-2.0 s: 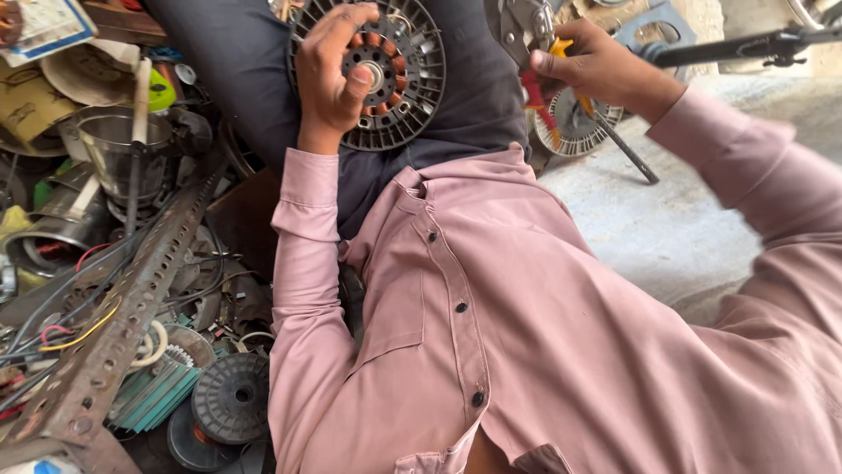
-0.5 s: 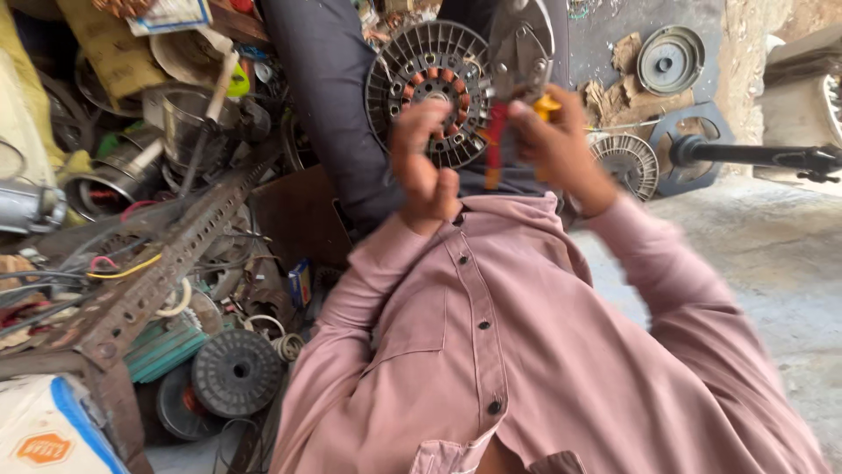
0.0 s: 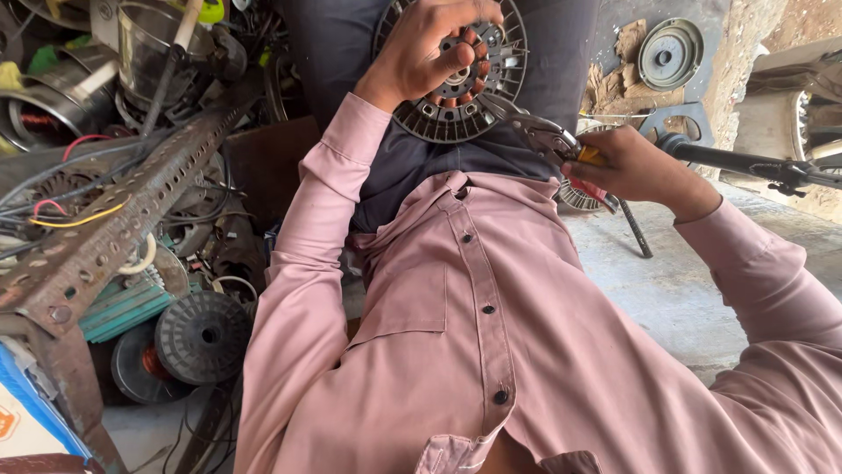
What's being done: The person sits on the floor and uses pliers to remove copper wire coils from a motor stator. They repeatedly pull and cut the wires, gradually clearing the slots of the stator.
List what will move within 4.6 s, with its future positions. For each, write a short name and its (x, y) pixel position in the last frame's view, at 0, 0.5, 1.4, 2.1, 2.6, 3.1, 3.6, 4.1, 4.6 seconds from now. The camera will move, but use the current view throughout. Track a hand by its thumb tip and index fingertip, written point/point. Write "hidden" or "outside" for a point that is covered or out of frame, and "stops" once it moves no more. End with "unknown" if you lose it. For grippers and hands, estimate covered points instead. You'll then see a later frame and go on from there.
round motor stator with copper coils: (451, 63) (452, 70) (465, 33) (477, 36) stops
locking pliers with yellow and red handles: (550, 140) (543, 123) (555, 94) (549, 93) (569, 110) (549, 94) stops
left hand: (467, 64)/(495, 20) (455, 58)/(450, 33) (481, 29)/outside (489, 40)/outside (497, 30)/outside (492, 37)/outside (499, 35)/outside (498, 41)/outside (498, 36)/outside
right hand: (562, 171)/(575, 170) (556, 148)/(576, 143) (590, 133)/(582, 88) (542, 133)/(577, 129) (579, 152)/(604, 149) (554, 122)/(576, 111) (582, 136)/(568, 105) (551, 140)/(574, 132) (559, 129)/(579, 124)

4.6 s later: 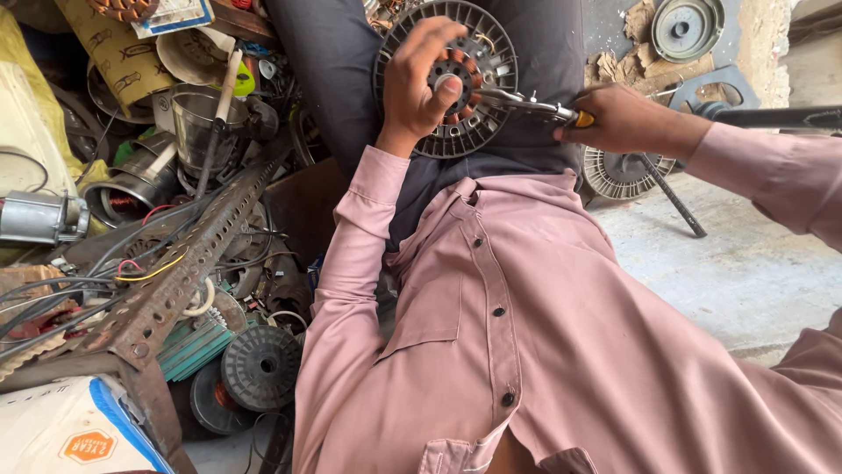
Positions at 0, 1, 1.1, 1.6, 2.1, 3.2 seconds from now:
round motor stator with copper coils: (445, 83) (441, 77) (441, 77) (445, 77) (440, 71) (444, 5)
locking pliers with yellow and red handles: (542, 111) (543, 101) (546, 103) (543, 104) (583, 72) hidden
left hand: (456, 81)/(460, 30) (453, 79)/(459, 16) (454, 79)/(460, 19) (456, 79)/(463, 19) (449, 74)/(452, 12) (326, 62)/(363, 54)
right hand: (556, 140)/(578, 130) (572, 142)/(555, 97) (577, 138)/(556, 103) (549, 149)/(577, 119) (587, 115)/(606, 107) outside

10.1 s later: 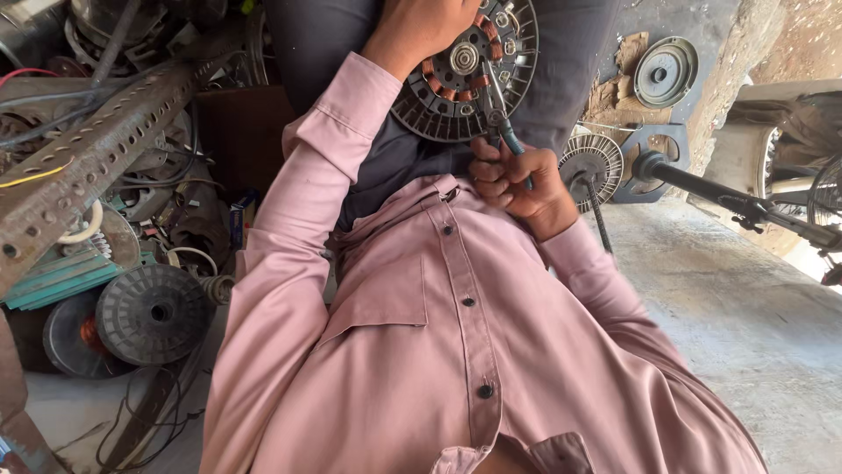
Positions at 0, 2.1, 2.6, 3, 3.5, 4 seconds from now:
blue-handled cutting pliers: (501, 121) (601, 57) (560, 105) (533, 137) (497, 133) (603, 41)
right hand: (514, 173)/(495, 152) (576, 101)/(583, 76) unknown

